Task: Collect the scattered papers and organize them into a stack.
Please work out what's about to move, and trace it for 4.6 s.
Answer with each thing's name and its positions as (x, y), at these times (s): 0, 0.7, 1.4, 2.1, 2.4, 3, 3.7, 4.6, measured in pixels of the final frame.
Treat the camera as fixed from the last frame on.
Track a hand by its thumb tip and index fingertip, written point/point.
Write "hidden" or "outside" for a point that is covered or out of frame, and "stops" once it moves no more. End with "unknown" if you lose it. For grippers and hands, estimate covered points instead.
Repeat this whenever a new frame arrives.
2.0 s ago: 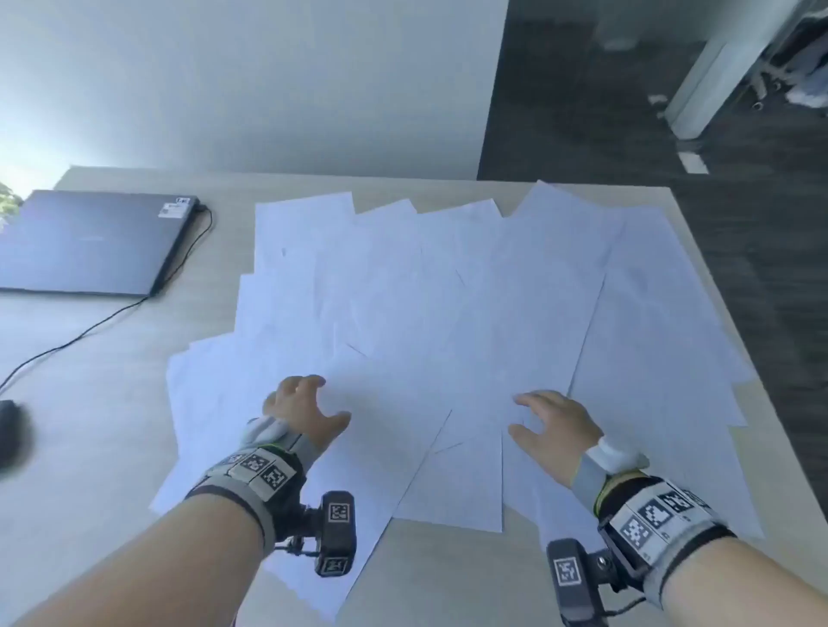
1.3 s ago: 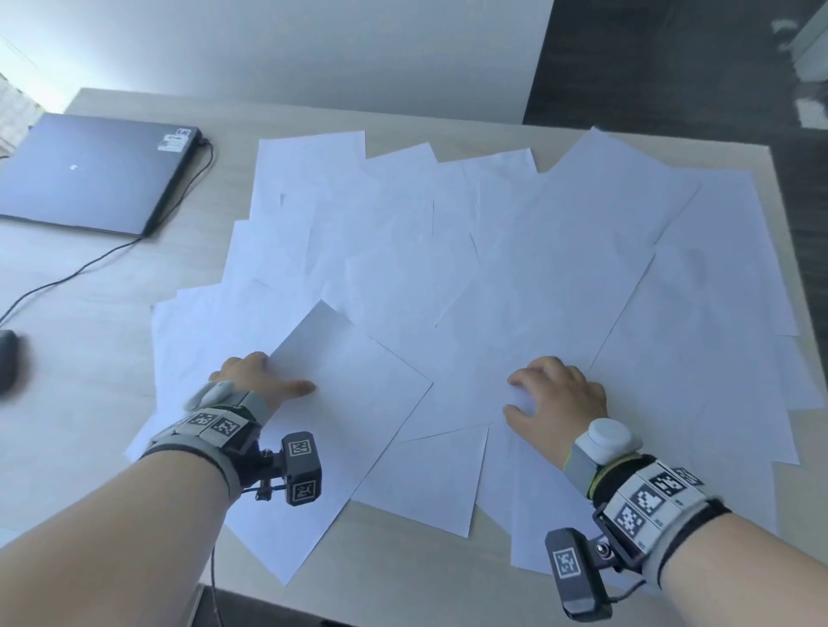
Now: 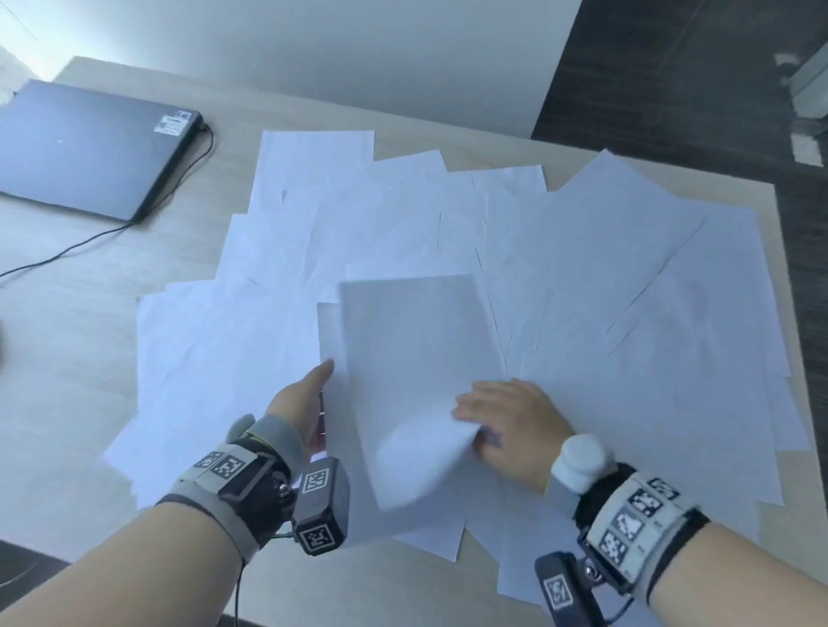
stack of white paper: (388, 427) (398, 431) (424, 433) (434, 442) (474, 360) (522, 389) (647, 457) (593, 463)
white paper sheet: (602, 485) (602, 485) (569, 462) (437, 436) hidden hidden hidden hidden
white paper sheet: hidden hidden hidden hidden hidden hidden (428, 378) (518, 367)
left hand: (334, 366)/(346, 389) (362, 411)/(345, 406) (383, 410)/(376, 406) (394, 426)/(397, 416) (411, 385)/(415, 360) (445, 384)/(435, 376) (463, 454)/(425, 364) (484, 458)/(471, 381)
right hand: (483, 437)/(458, 423) (525, 520)/(570, 423) (579, 505)/(592, 463) (433, 484)/(453, 415) (533, 413)/(541, 395) (558, 439)/(553, 442) (678, 510)/(675, 508) (646, 504)/(639, 487)

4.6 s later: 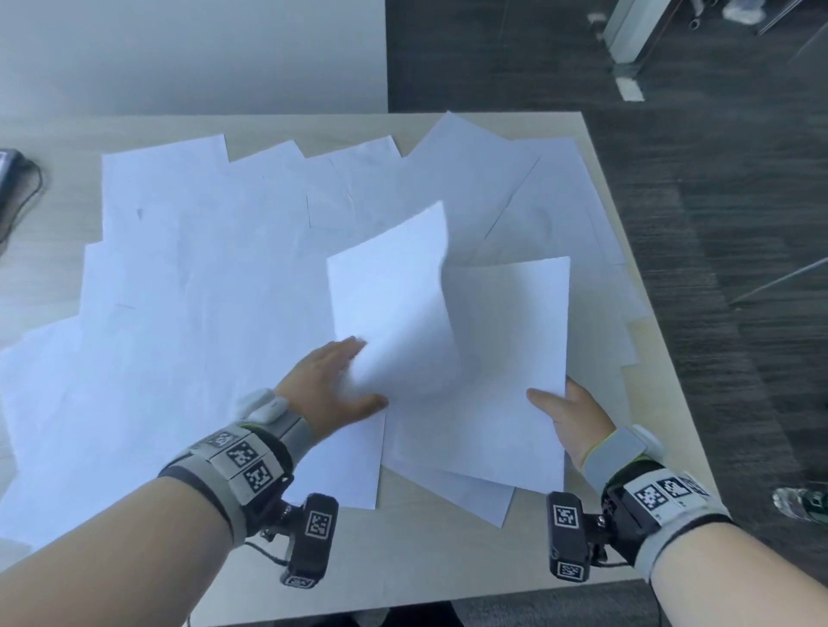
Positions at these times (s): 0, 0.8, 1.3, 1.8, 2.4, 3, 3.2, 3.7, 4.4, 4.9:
stack of white paper: (485, 372) (478, 367) (480, 359) (466, 363) (472, 362) (508, 343) (509, 344) (505, 345) (524, 348) (541, 356)
white paper sheet: hidden (318, 376) (302, 368) (351, 307) (473, 358) hidden hidden hidden hidden hidden
white paper sheets: hidden hidden hidden hidden (283, 357) (283, 357) (283, 357) (283, 357) (319, 320) (377, 313)
left hand: (383, 394)/(360, 334) (381, 429)/(352, 350) (375, 465)/(339, 363) (374, 360)/(356, 352) (489, 413)/(476, 347) (366, 421)/(301, 350) (355, 412)/(292, 347) (377, 434)/(309, 347) (330, 359)/(319, 343) (406, 356)/(388, 317)
right hand: (529, 389)/(520, 377) (527, 393)/(517, 387) (523, 379)/(513, 372) (519, 382)/(508, 377) (504, 377)/(496, 371) (539, 368)/(535, 362) (538, 369)/(535, 363) (536, 371)/(532, 364) (557, 375)/(553, 367) (573, 386)/(567, 376)

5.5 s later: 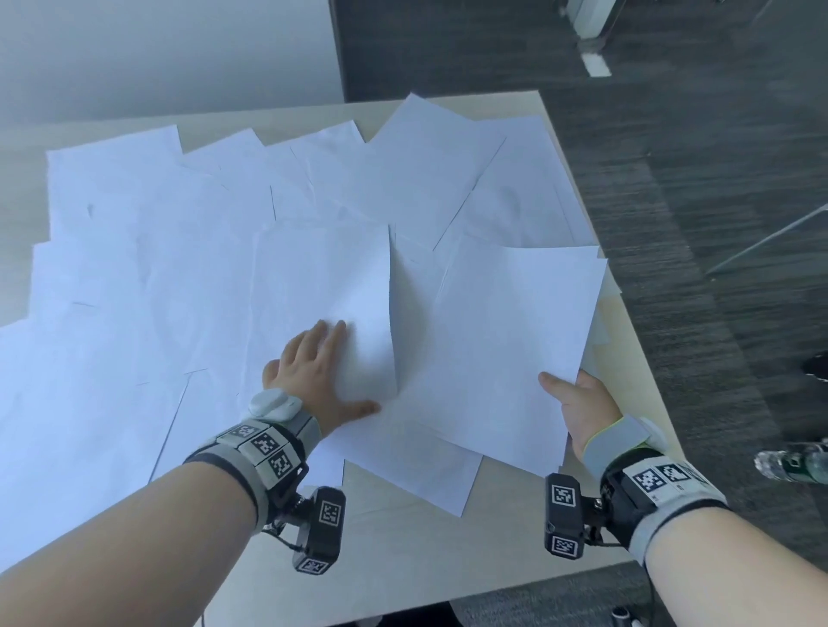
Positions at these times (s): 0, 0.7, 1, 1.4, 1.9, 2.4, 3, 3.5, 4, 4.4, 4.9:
stack of white paper: (505, 349) (507, 349) (505, 349) (466, 381) (448, 370) (458, 318) (464, 296) (516, 288) (612, 373) (613, 393) (503, 400)
white paper sheets: (323, 313) (322, 313) (321, 309) (404, 298) (451, 350) hidden hidden hidden hidden hidden hidden
white paper sheet: hidden hidden hidden hidden hidden hidden hidden hidden (421, 372) (444, 347) (502, 384)
left hand: (378, 398)/(339, 316) (356, 385)/(347, 323) (304, 392)/(319, 328) (396, 372)/(415, 328) (442, 444)/(464, 412) (401, 328)/(349, 288) (391, 337)/(396, 303) (414, 320)/(396, 279) (448, 492)/(447, 377) (429, 403)/(416, 367) (523, 453)/(500, 384)
right hand: (541, 375)/(534, 365) (541, 375)/(536, 365) (538, 375)/(533, 363) (512, 367)/(498, 373) (495, 371)/(485, 381) (513, 365)/(504, 358) (488, 354)/(499, 341) (537, 351)/(531, 339) (630, 427)/(629, 421) (629, 448)/(628, 438) (570, 400)/(541, 417)

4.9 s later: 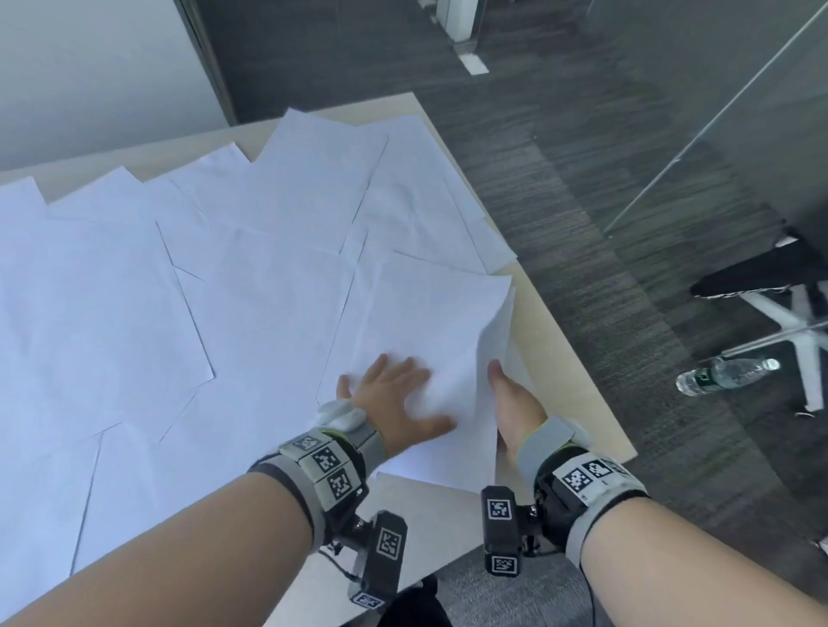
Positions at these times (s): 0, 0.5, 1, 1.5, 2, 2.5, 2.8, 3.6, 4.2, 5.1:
stack of white paper: (433, 378) (425, 374) (405, 300) (424, 275) (469, 324) (431, 339) (402, 343) (394, 344) (393, 252) (283, 321)
white paper sheet: (265, 339) (265, 339) (265, 339) (265, 339) (265, 339) (279, 284) (277, 281) (377, 327) hidden hidden
left hand: (455, 419)/(427, 363) (420, 404)/(414, 361) (353, 316)/(343, 306) (345, 310)/(350, 299) (321, 390)/(277, 316) (259, 355)/(265, 326) (310, 353)/(321, 338) (399, 390)/(400, 373) (327, 312)/(327, 287) (248, 361)/(254, 367)
right hand: (490, 361)/(471, 384) (473, 385)/(461, 374) (466, 340)/(454, 319) (448, 325)/(450, 322) (482, 358)/(478, 350) (463, 362)/(456, 348) (438, 359)/(430, 348) (423, 361)/(416, 361) (432, 315)/(429, 297) (409, 309)/(423, 290)

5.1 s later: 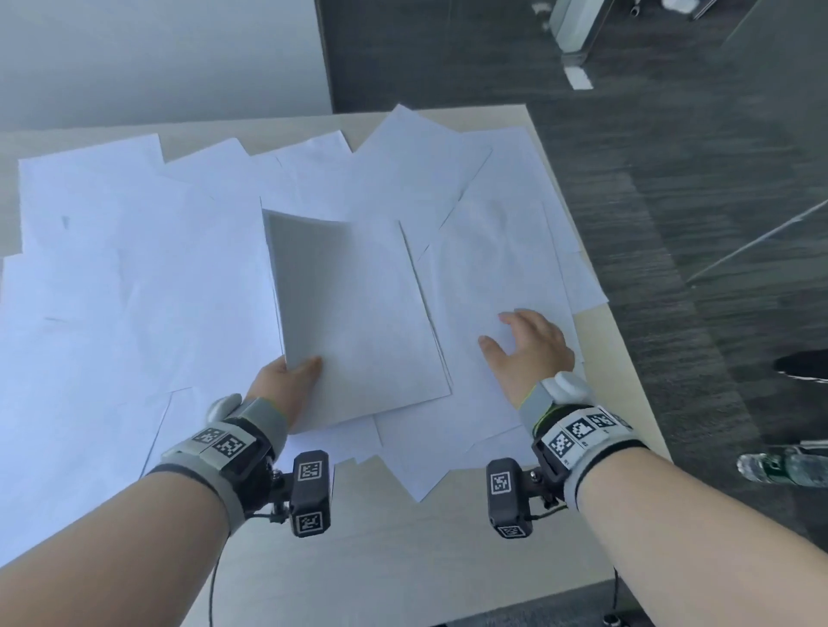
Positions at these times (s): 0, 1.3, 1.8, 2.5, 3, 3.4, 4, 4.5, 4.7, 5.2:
stack of white paper: (356, 321) (360, 324) (361, 323) (362, 324) (330, 345) (330, 360) (266, 386) (255, 396) stops
white paper sheet: (502, 304) (502, 304) (506, 314) (473, 327) (382, 362) (302, 375) hidden hidden hidden hidden
white paper sheet: hidden hidden hidden hidden hidden (487, 346) (487, 346) (487, 346) (487, 346) (455, 356)
left hand: (315, 354)/(319, 360) (319, 356)/(320, 365) (317, 358)/(319, 366) (321, 358)/(321, 359) (301, 376)/(305, 372) (272, 373)/(285, 389) (249, 429)/(246, 421) (227, 439)/(224, 435) (220, 449)/(227, 439) (216, 446)/(219, 439)
right hand: (484, 337)/(500, 318) (482, 355)/(528, 312) (450, 377)/(501, 320) (487, 366)/(502, 390) (421, 420)/(447, 446) (340, 430)/(353, 412) (407, 480)/(445, 431) (388, 491)/(448, 424) (391, 491)/(447, 428) (420, 452)/(418, 488)

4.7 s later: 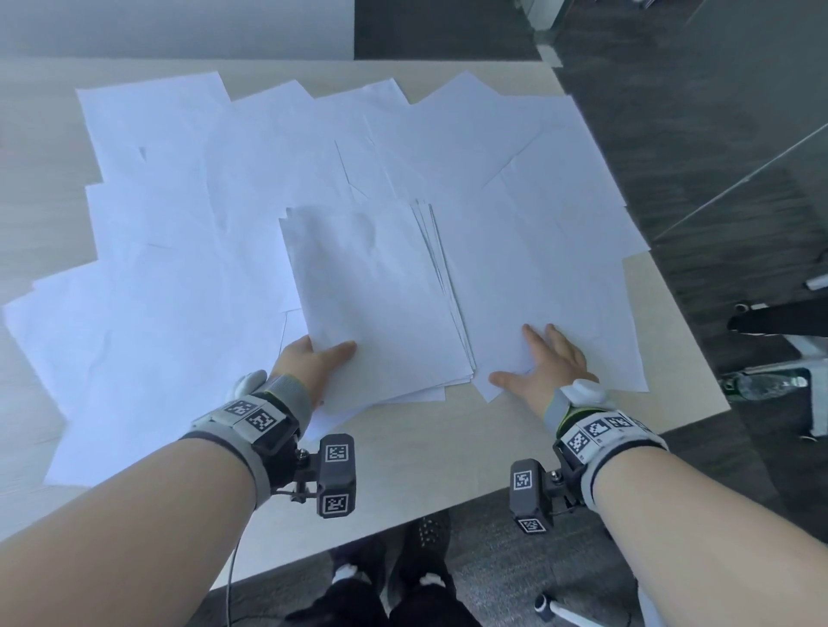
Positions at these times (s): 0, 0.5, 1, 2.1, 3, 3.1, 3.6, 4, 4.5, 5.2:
stack of white paper: (375, 304) (373, 303) (377, 300) (375, 305) (324, 298) (325, 301) (336, 313) (337, 334) (348, 326) (354, 328)
white paper sheet: (520, 287) (497, 288) (392, 304) hidden hidden hidden hidden hidden hidden hidden
white paper sheet: hidden hidden hidden (498, 298) (508, 306) (509, 294) (552, 108) (360, 244) (354, 325) hidden
left hand: (358, 340)/(346, 342) (340, 346)/(341, 341) (355, 332)/(348, 341) (317, 343)/(326, 353) (275, 343)/(274, 333) (277, 345)/(275, 338) (279, 360)/(278, 357) (289, 353)/(293, 357) (308, 368)/(303, 360) (295, 373)/(294, 367)
right hand: (493, 376)/(528, 327) (526, 334)/(531, 360) (371, 390)/(352, 360) (498, 362)/(494, 319) (550, 313)/(545, 315) (558, 294)/(544, 292) (675, 52)/(655, 44) (393, 309)/(380, 311) (352, 415)/(356, 391) (465, 342)/(461, 337)

